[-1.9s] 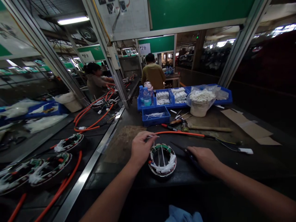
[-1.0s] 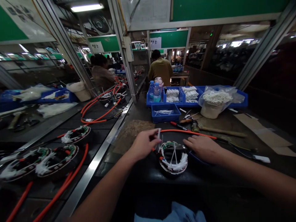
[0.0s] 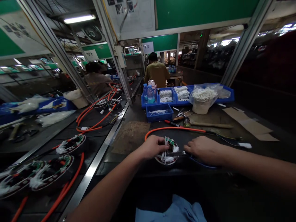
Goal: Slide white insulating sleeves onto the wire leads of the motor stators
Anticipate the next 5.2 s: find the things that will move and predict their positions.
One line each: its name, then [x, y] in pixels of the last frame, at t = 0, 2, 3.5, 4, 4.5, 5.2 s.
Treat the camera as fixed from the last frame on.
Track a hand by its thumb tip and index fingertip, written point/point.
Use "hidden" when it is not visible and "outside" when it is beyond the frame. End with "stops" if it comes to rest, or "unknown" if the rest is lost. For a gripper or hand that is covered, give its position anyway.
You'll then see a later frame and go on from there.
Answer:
stator with tied white sleeves and orange cable: [167, 151] [167, 155] [138, 170] [142, 157] [145, 148] [142, 148]
blue-handled cutting pliers: [195, 158] [189, 142] stops
red and green marker pen: [172, 123] [172, 123] [172, 123] [172, 123] [172, 123] [179, 156]
left hand: [171, 148]/[171, 149] [181, 163]/[179, 148] [100, 164]/[127, 174] unknown

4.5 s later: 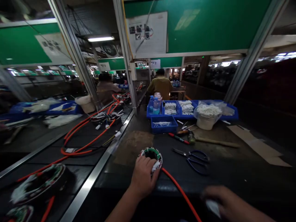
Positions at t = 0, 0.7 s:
red and green marker pen: [179, 138] [187, 172]
left hand: [159, 169]/[159, 167] [168, 178]/[168, 170]
right hand: [210, 196]/[205, 194] [187, 177]/[182, 171]

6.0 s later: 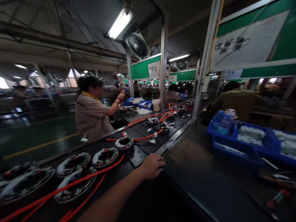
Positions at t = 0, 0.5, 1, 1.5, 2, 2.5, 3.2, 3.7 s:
left hand: [163, 171]/[167, 165] [160, 151]/[162, 152] [162, 155]/[164, 155] [161, 154]/[164, 154] [161, 154]/[165, 154] [161, 155]/[165, 154] [162, 156]/[165, 155] [162, 152]/[166, 147]

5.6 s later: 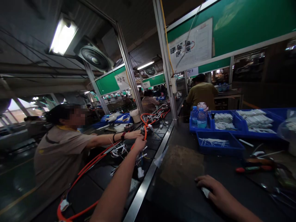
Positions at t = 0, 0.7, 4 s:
stator with loose white sleeves and orange cable: hidden [147, 132] [223, 191]
right hand: [211, 195]/[197, 190] [212, 197]/[197, 189] outside/[273, 200]

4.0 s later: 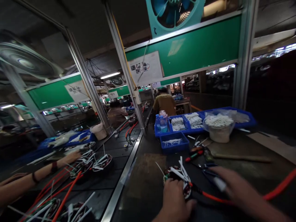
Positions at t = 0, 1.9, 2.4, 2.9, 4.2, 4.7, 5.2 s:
stator with loose white sleeves and orange cable: [178, 184] [183, 191] [182, 192] [181, 186] [182, 184] [183, 184] [183, 189]
blue-handled cutting pliers: [208, 173] [215, 171] stops
left hand: [193, 202]/[186, 188] [206, 205]/[194, 199] [203, 205]/[193, 196] [188, 207]/[175, 179] [191, 197]/[196, 196] [197, 208]/[201, 200] [190, 198]/[195, 198]

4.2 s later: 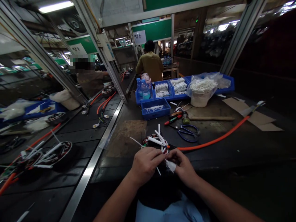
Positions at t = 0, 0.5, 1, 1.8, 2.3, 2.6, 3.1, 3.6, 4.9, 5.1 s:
stator with loose white sleeves and orange cable: [155, 148] [156, 147] [156, 151] [155, 150] [154, 149] [155, 149] [155, 150] [152, 148] [150, 143] [148, 145]
left hand: [162, 158]/[167, 156] [166, 164]/[171, 158] [161, 157]/[166, 156] [165, 164]/[168, 161] [163, 160]/[166, 158] [160, 161]/[163, 154] [162, 164]/[161, 158] [162, 163]/[161, 155] [167, 159]/[157, 149] [151, 166]/[154, 150]
right hand: [166, 165]/[170, 160] [167, 163]/[172, 159] [167, 165]/[170, 159] [167, 167]/[170, 167] [168, 164]/[170, 170] [169, 169]/[170, 175] [168, 169]/[165, 172] [164, 157]/[160, 155] [214, 123]/[209, 117] [198, 124]/[190, 119]

